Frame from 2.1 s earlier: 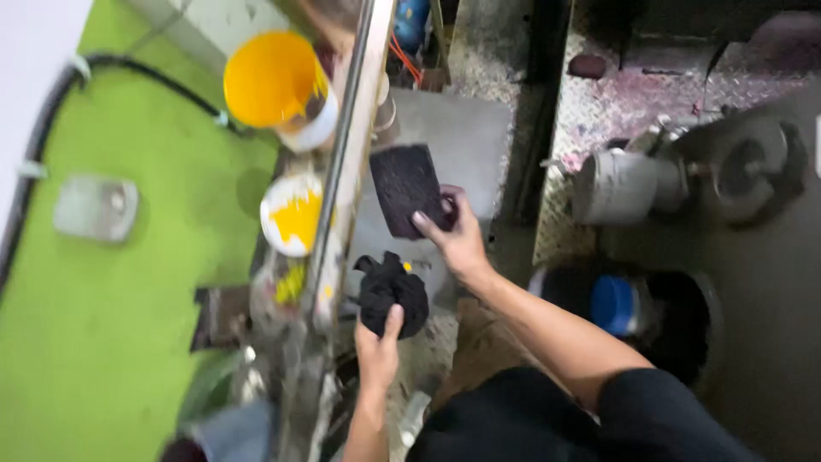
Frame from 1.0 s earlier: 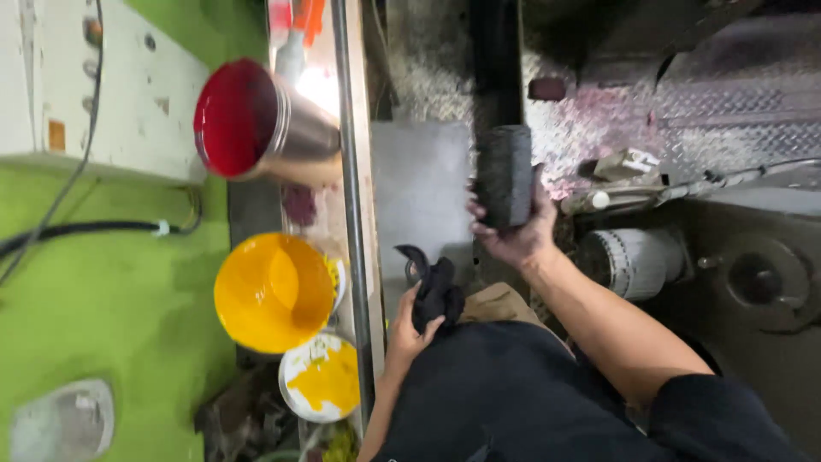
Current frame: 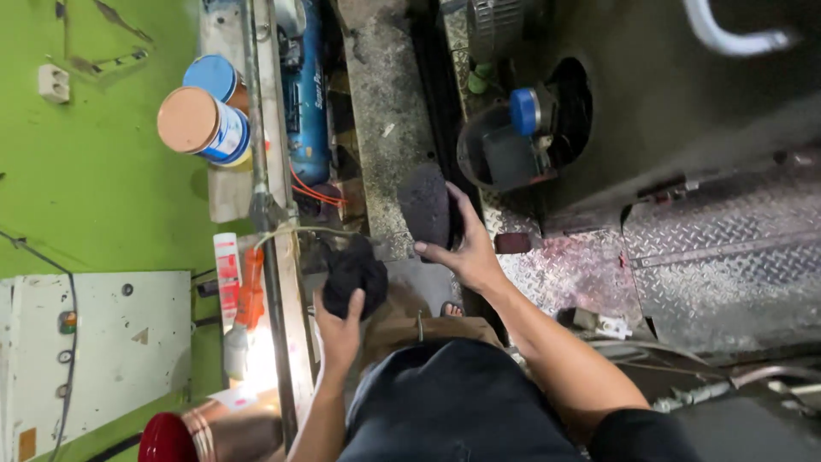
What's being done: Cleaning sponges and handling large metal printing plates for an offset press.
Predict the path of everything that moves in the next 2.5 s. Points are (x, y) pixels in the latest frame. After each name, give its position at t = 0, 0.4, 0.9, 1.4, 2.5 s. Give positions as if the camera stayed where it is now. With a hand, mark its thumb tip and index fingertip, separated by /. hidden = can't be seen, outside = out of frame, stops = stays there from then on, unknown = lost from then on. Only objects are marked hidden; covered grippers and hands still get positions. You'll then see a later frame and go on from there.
dark rectangular sponge: (426, 209) (384, 40) outside outside outside
black cloth rag: (354, 277) (327, 137) outside outside outside
left hand: (359, 290)/(338, 275) (323, 134)/(319, 130) outside outside outside
right hand: (416, 249)/(442, 184) (384, 74)/(406, 4) outside outside outside

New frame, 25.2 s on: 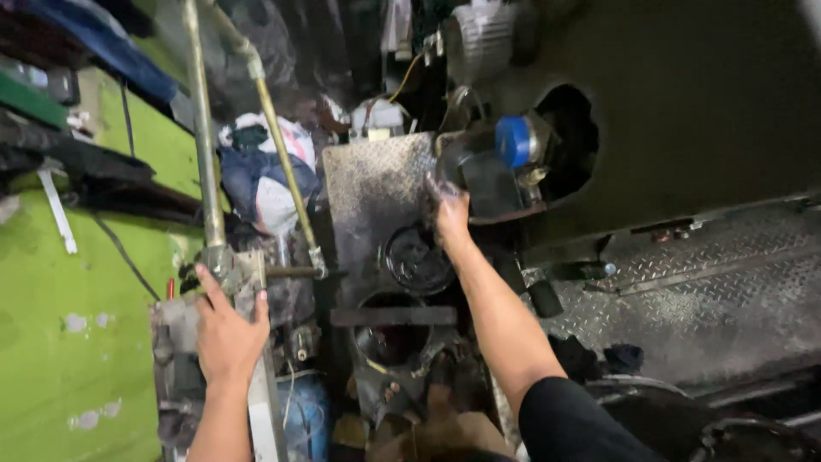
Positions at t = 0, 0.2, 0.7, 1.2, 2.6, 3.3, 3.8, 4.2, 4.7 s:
black cloth rag: (575, 357) (575, 357) (575, 357) (575, 357) (575, 357) (576, 357) (580, 361) (544, 399) (588, 439)
dark rectangular sponge: (437, 205) (432, 198) (430, 179) (444, 178) (522, 356) stops
right hand: (429, 177)/(427, 190) (432, 170)/(430, 184) (430, 151)/(429, 166) (437, 181)/(437, 182) (539, 368)/(560, 378) (591, 371)/(598, 381) (586, 404)/(597, 396) (583, 385)/(584, 367) (574, 382)/(604, 377)

